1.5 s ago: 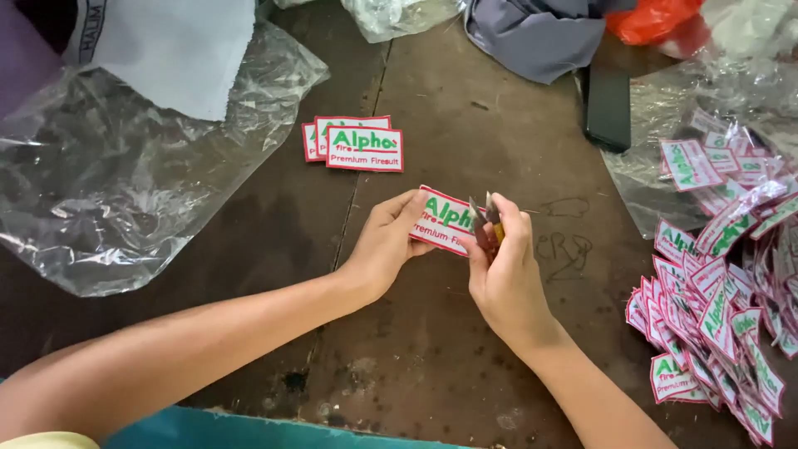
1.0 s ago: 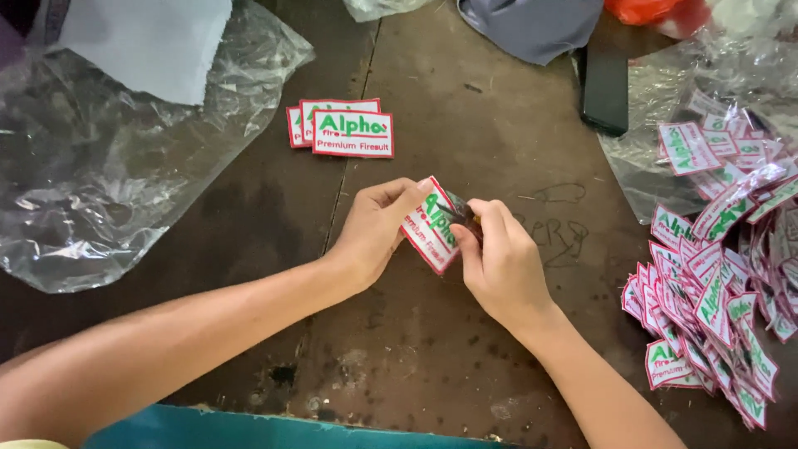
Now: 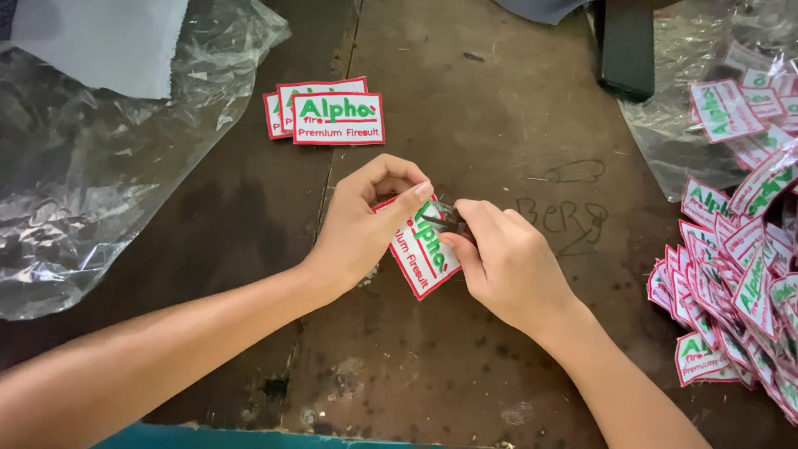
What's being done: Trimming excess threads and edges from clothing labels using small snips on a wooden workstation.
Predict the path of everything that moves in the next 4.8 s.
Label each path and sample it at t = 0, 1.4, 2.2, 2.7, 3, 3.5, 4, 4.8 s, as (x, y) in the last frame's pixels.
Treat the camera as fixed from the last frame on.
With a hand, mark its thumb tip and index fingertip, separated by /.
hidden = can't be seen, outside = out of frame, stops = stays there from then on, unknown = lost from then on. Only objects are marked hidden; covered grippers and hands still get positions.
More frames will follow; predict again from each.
white Alpha label with red border: (420, 243) (431, 243) (438, 225) (442, 211) (438, 210) (436, 209) (441, 216) (445, 226)
small thread snips with yellow handles: (454, 223) hidden hidden hidden hidden (641, 367) (593, 190) (590, 181)
left hand: (427, 190)/(426, 184) (430, 185)/(432, 184) (420, 169)/(415, 178) (411, 166)/(407, 172) (405, 165)/(402, 176) (406, 163)/(406, 167) (409, 167)/(410, 171) (415, 179)/(417, 182)
right hand: (446, 236)/(455, 215) outside unknown

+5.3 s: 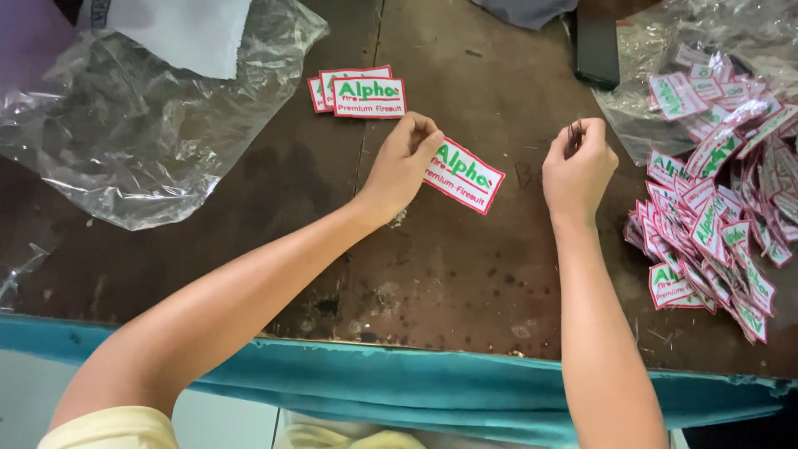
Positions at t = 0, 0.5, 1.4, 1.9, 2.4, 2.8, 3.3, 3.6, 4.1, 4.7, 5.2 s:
white Alpha label with red border: (461, 175) (457, 173) (457, 163) (449, 174) (449, 179) (450, 154) (441, 146) (452, 150) (517, 230) (459, 152) (460, 148)
small thread snips with yellow handles: (572, 141) (575, 139) (474, 198) (474, 172) (470, 170) (494, 165) (469, 161) (477, 156) (541, 233) (494, 152) (482, 169)
left hand: (438, 136)/(438, 139) (435, 130)/(434, 134) (438, 133)/(438, 135) (435, 141)/(431, 147) (436, 141)/(432, 148) (424, 126)/(423, 133) (411, 113)/(408, 130) (428, 134)/(421, 135) (510, 207)/(511, 197) (440, 136)/(442, 137) (442, 142)/(444, 138)
right hand: (572, 132)/(573, 134) (579, 132)/(576, 137) (452, 185)/(470, 188) (462, 176)/(471, 172) (467, 167)/(469, 178) (465, 171)/(487, 143) (462, 171)/(473, 138) (473, 175)/(485, 143) (538, 250)/(537, 219) (490, 167)/(494, 139) (474, 180)/(485, 167)

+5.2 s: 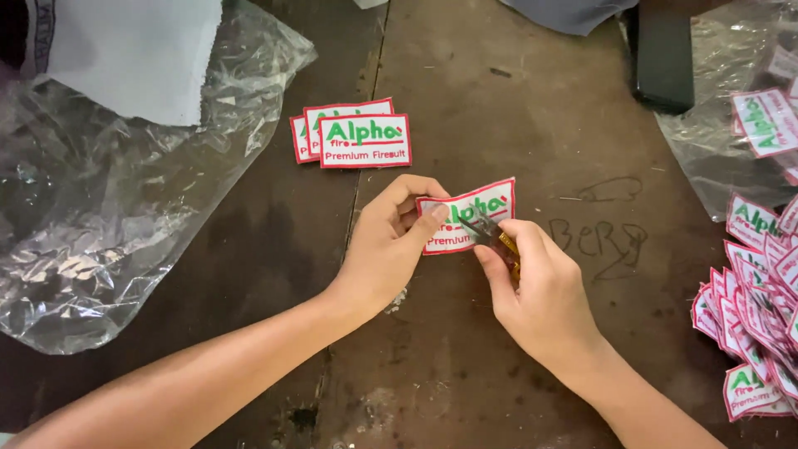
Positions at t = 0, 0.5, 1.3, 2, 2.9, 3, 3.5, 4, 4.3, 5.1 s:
white Alpha label with red border: (466, 218) (465, 227) (493, 210) (492, 218) (492, 222) (489, 218) (494, 230) (490, 237) (484, 240) (492, 240)
small thread snips with yellow handles: (496, 237) (491, 230) (498, 228) (494, 231) (493, 236) (492, 236) (499, 234) (498, 235) (502, 234) (531, 240)
left hand: (444, 210)/(447, 205) (446, 212)/(450, 199) (448, 207)/(457, 183) (450, 211)/(451, 184) (451, 214)/(448, 189) (447, 211)/(445, 188) (458, 223)/(470, 203) (471, 236)/(472, 208) (460, 227)/(466, 224) (444, 203)/(440, 220)
right hand: (485, 251)/(499, 235) (491, 243)/(497, 239) (486, 243)/(506, 234) (486, 246)/(506, 234) (486, 250)/(505, 238) (485, 253)/(504, 238) (494, 247)/(507, 236) (479, 246)/(507, 235) (487, 243)/(505, 234) (484, 245)/(526, 248)

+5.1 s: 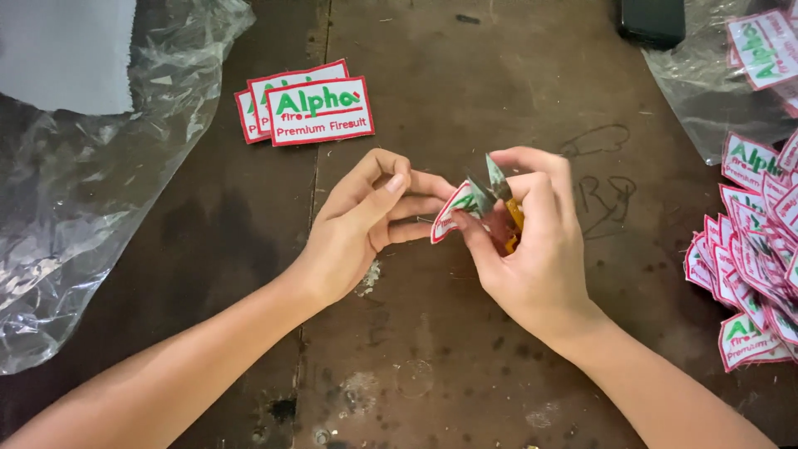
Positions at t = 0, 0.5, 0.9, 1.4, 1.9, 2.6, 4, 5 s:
white Alpha label with red border: (463, 210) (458, 213) (471, 184) (468, 186) (466, 177) (461, 180) (450, 183) (457, 183)
small thread snips with yellow handles: (504, 206) (493, 212) (484, 209) (465, 208) (462, 210) (456, 212) (460, 213) (450, 220)
left hand: (402, 174)/(401, 194) (431, 201)/(438, 209) (411, 181)/(419, 184) (413, 183)/(419, 187) (412, 182)/(416, 182) (412, 181)/(415, 185) (405, 175)/(412, 175) (408, 176)/(414, 176)
right hand: (455, 215)/(499, 215) (458, 216)/(485, 211) (469, 214)/(492, 200) (452, 219)/(473, 205) (460, 226)/(472, 212) (456, 219)/(464, 223) (458, 225)/(464, 216) (454, 224)/(465, 235)

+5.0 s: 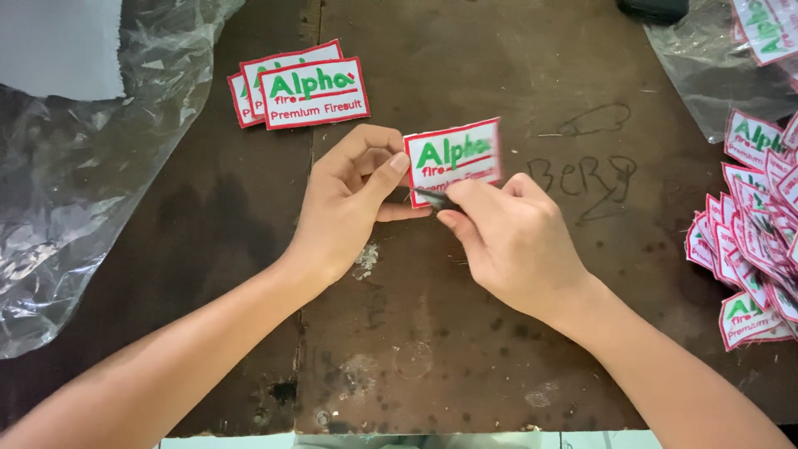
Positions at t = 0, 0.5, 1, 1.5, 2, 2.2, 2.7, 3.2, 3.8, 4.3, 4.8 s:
small thread snips with yellow handles: (448, 202) (442, 213) (440, 210) (458, 202) (438, 206) (449, 203) (455, 192) (472, 188) (466, 186) (468, 184) (505, 161)
left hand: (403, 157)/(410, 157) (405, 159)/(410, 157) (411, 166)/(415, 166) (405, 160)/(412, 159) (404, 162)/(412, 165) (401, 160)/(409, 165) (412, 165)/(418, 151) (413, 167)/(430, 163) (416, 171)/(433, 175) (415, 171)/(427, 167) (416, 177)/(428, 173)
right hand: (452, 206)/(463, 217) (436, 218)/(455, 215) (437, 215)/(455, 213) (451, 211)/(467, 197) (447, 207)/(464, 219) (453, 211)/(465, 213) (449, 204)/(470, 199) (460, 194)/(480, 187) (450, 195)/(480, 186) (459, 195)/(475, 181) (491, 180)/(504, 168)

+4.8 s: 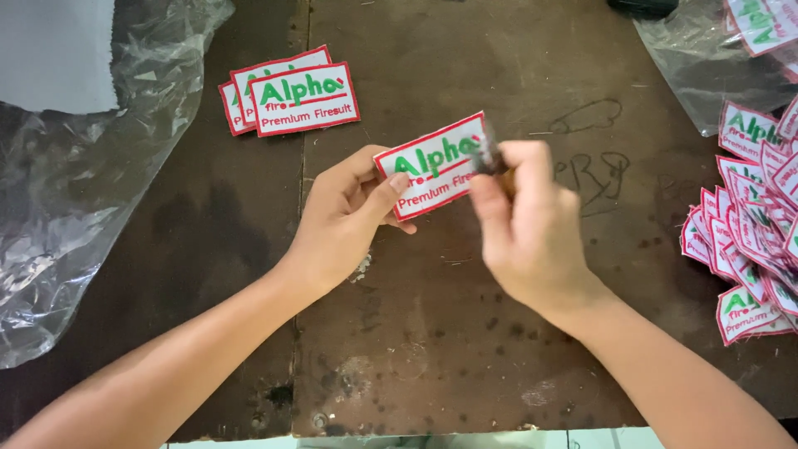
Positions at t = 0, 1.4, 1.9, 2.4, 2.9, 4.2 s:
white Alpha label with red border: (435, 166) (438, 164) (435, 168) (440, 162) (435, 168) (458, 183)
small thread snips with yellow handles: (493, 161) (478, 170) (465, 186) (467, 183) (463, 188) (527, 169)
left hand: (403, 180)/(417, 175) (400, 173)/(419, 167) (401, 176)/(420, 163) (414, 185)/(430, 177) (410, 183)/(424, 168) (432, 206)/(450, 191)
right hand: (480, 181)/(493, 167) (480, 185)/(479, 179) (451, 195)/(470, 183) (452, 199)/(475, 186) (450, 203)/(469, 196) (484, 154)/(499, 117)

